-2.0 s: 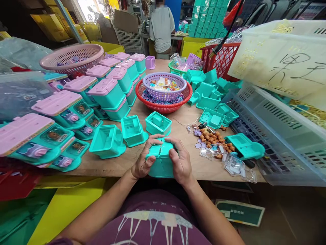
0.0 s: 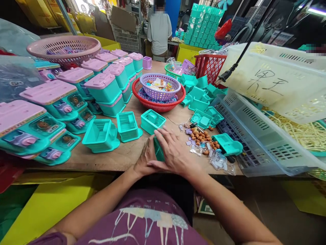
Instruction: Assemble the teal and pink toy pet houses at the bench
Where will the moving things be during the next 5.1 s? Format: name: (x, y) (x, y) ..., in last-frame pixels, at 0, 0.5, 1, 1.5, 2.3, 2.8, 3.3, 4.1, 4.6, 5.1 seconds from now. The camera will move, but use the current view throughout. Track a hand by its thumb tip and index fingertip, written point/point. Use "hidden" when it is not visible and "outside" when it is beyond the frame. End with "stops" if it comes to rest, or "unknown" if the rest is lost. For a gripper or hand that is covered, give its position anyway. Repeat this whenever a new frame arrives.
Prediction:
teal toy house body: (159, 150) (158, 148) (161, 153) (169, 154) (180, 152) (181, 152) (180, 152) (176, 151) (168, 148) (163, 152)
left hand: (167, 159)/(159, 136) (164, 155)/(161, 136) (161, 167)/(160, 134) (162, 144)/(166, 142) (168, 137)/(172, 141) (170, 136)/(172, 142) (171, 135)/(173, 141) (169, 134)/(172, 133) (175, 168)/(158, 139) (168, 157)/(165, 143)
right hand: (148, 166)/(153, 135) (145, 153)/(150, 137) (154, 159)/(154, 136) (171, 138)/(170, 139) (185, 136)/(181, 138) (185, 135)/(182, 137) (184, 135)/(182, 138) (183, 137)/(177, 139) unknown

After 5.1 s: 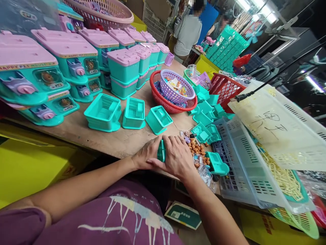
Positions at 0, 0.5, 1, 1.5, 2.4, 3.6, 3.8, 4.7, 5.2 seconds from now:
teal toy house body: (161, 151) (169, 146) (165, 152) (156, 144) (153, 137) (145, 123) (145, 124) (146, 134) (146, 133)
small black-handled hammer: hidden hidden hidden hidden hidden (220, 133) (247, 128) (175, 146) (168, 141)
left hand: (165, 157)/(167, 143) (169, 161)/(165, 138) (171, 150)/(173, 138) (154, 141)/(145, 135) (164, 173)/(158, 176) (134, 115)/(140, 115) (134, 117)/(140, 116) (140, 144)/(142, 142) (140, 143)/(141, 143)
right hand: (149, 163)/(159, 141) (167, 154)/(171, 129) (177, 139)/(167, 136) (189, 152)/(190, 147) (188, 153)/(191, 146) (222, 131)/(219, 131) (242, 129)/(239, 127) (178, 153)/(172, 150) (171, 146)/(166, 142)

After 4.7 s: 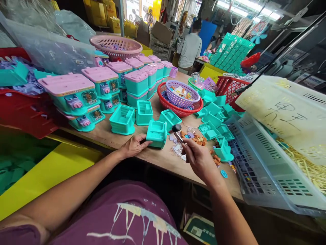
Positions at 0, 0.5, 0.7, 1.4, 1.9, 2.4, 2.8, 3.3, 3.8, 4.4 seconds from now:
teal toy house body: (156, 134) (156, 134) (156, 133) (149, 140) (150, 141) (151, 140) (155, 137) (158, 137) (157, 137) (152, 133)
small black-handled hammer: (182, 140) (175, 138) (177, 138) (181, 142) (174, 143) (174, 139) (179, 136) (165, 155) (159, 152) (179, 156)
left hand: (152, 142)/(153, 142) (151, 142)/(153, 143) (151, 140)/(152, 140) (148, 128)/(148, 130) (149, 128)/(150, 131) (149, 129)/(150, 132) (151, 128)/(152, 133) (152, 149)/(151, 147) (150, 147)/(148, 147) (148, 128)/(151, 130)
right hand: (184, 146)/(180, 145) (179, 142)/(174, 139) (179, 142)/(177, 145) (180, 143)/(177, 143) (173, 143)/(169, 142) (174, 137)/(171, 138) (180, 139)/(177, 137) (166, 160)/(163, 154) (163, 156)/(161, 157) (181, 158)/(178, 159)

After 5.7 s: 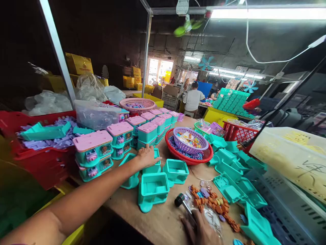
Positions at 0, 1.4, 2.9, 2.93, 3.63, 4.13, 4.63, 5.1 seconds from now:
teal toy house body: (154, 190) (158, 188) (156, 202) (155, 202) (155, 208) (160, 211) (161, 213) (162, 215)
small black-handled hammer: (190, 214) (201, 236) hidden hidden (215, 238) stops
small brown puppy figure: hidden hidden (172, 209) (171, 209) (166, 204) (171, 206) (173, 209) (174, 213)
clear plastic window cover: hidden hidden hidden hidden hidden (192, 188) (184, 200) (188, 212)
left hand: (161, 157)/(151, 149) (159, 200)/(164, 193) (176, 186)/(170, 194) (176, 187)/(170, 196) (169, 209)/(170, 205) (174, 209)/(174, 204) unknown
right hand: (187, 216)/(190, 215) (176, 208)/(178, 193) (178, 210)/(170, 207) (176, 211)/(168, 207) (190, 194)/(189, 190) (189, 188)/(191, 184) (186, 200)/(190, 200) (187, 206)/(194, 215)

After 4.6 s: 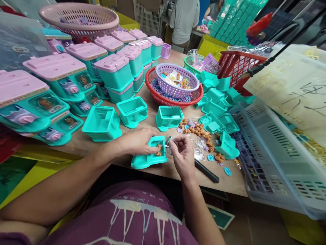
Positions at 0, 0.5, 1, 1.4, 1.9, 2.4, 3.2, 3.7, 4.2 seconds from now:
teal toy house body: (150, 153) (151, 154) (154, 153) (155, 153) (156, 154) (156, 151) (155, 145) (152, 136) (154, 138)
small brown puppy figure: (159, 151) (161, 153) (162, 148) (164, 148) (164, 146) hidden hidden hidden hidden
clear plastic window cover: (169, 142) (173, 150) (172, 145) (171, 142) (172, 143) (170, 150) hidden hidden (160, 149)
right hand: (171, 142)/(175, 141) (173, 146)/(178, 151) (174, 147)/(172, 142) (172, 146)/(169, 143) (170, 147)/(168, 139) (170, 165)/(167, 132) (158, 162)/(155, 143) (184, 140)/(187, 132) (203, 143)/(199, 141)

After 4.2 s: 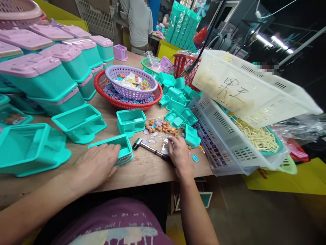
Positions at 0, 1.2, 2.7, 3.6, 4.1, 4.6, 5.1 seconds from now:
teal toy house body: (115, 149) (121, 153) (122, 146) (111, 149) (111, 146) stops
small brown puppy figure: hidden (129, 144) (129, 146) (121, 148) (119, 146) stops
clear plastic window cover: (124, 159) (130, 143) (130, 146) (121, 148) (120, 145) stops
small purple plastic piece: hidden (124, 155) hidden (119, 156) (116, 157) (116, 157) (113, 158)
left hand: (119, 162)/(120, 155) (126, 143)/(130, 145) (125, 143)/(130, 142) (113, 167)/(121, 141) (110, 167)/(121, 138) stops
right hand: (170, 141)/(167, 139) (126, 160)/(121, 160) (121, 159)/(122, 164) (119, 159)/(119, 162) (116, 161)/(115, 161) (114, 160)/(115, 161) (114, 160)/(114, 168)

